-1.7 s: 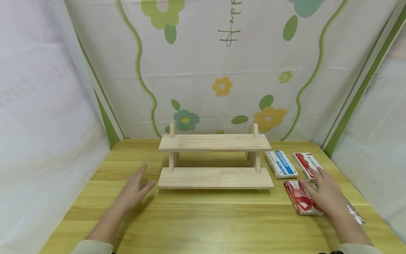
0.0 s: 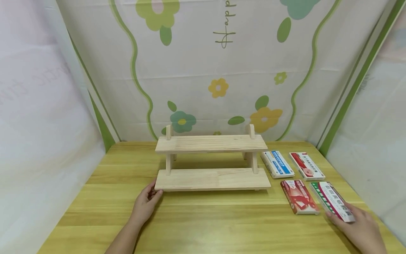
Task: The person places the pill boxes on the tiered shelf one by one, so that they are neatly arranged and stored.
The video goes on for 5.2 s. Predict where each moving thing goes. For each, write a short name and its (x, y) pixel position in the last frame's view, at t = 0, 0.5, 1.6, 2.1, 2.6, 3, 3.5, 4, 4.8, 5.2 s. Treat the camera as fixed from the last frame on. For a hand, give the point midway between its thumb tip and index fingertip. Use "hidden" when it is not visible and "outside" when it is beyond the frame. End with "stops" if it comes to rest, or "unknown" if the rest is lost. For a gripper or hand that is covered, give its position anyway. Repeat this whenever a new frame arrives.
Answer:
white pill box with green and magenta stripes: (332, 202) (331, 200) (329, 186) (318, 169) (289, 157) (265, 154) (240, 147) (213, 144) (186, 140) (185, 141)
right hand: (342, 209) (338, 204) (336, 189) (324, 174) (294, 163) (270, 159) (244, 153) (218, 148) (190, 142) (189, 142)

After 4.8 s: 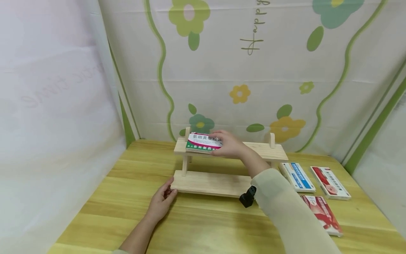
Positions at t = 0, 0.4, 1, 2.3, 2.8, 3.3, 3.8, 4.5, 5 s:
right hand: (209, 145) (207, 145) (209, 144) (254, 148) (283, 160) (306, 178) (321, 199) (323, 211) (324, 214)

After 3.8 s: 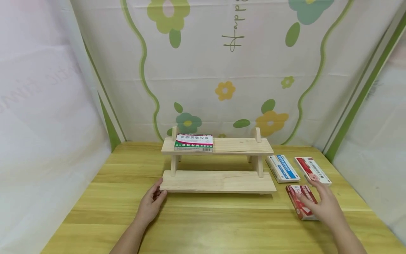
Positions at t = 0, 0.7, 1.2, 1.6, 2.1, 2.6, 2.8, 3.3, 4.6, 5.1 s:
red pill box: (303, 202) (303, 201) (303, 201) (303, 201) (299, 188) (297, 172) (296, 167) (279, 152) (238, 143) (236, 144)
right hand: (305, 188) (307, 200) (308, 202) (309, 202) (305, 191) (302, 177) (300, 172) (283, 156) (242, 144) (240, 147)

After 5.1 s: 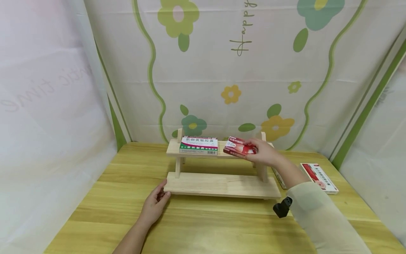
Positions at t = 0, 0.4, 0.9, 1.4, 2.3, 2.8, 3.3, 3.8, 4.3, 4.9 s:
blue and white pill box: (280, 178) (280, 178) (280, 178) (280, 178) (280, 178) (280, 178) (280, 178) (292, 174) stops
right hand: (245, 151) (246, 150) (246, 149) (249, 146) (284, 151) (297, 168) (302, 178) (302, 181) (301, 181) (303, 177)

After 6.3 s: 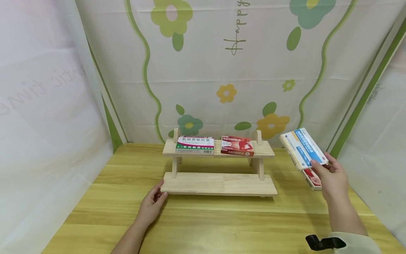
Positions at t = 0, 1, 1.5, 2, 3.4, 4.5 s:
blue and white pill box: (304, 149) (242, 159) (217, 176) (202, 185) (194, 181) (194, 181)
right hand: (319, 157) (259, 158) (234, 172) (217, 178) (206, 175) (225, 171)

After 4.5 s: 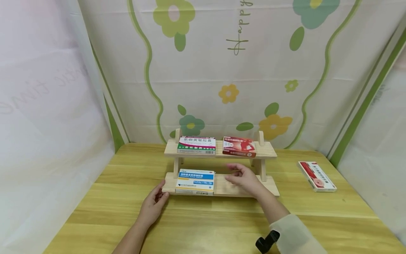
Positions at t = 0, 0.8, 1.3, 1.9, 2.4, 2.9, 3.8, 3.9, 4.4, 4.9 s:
white pill box with red band: (317, 176) (317, 176) (317, 176) (317, 176) (317, 176) (317, 176) (317, 175) (317, 174) (318, 171) (313, 162)
right hand: (227, 172) (271, 169) (301, 167) (322, 169) (335, 180) (335, 184) (333, 182) (332, 181) (334, 176) (327, 171)

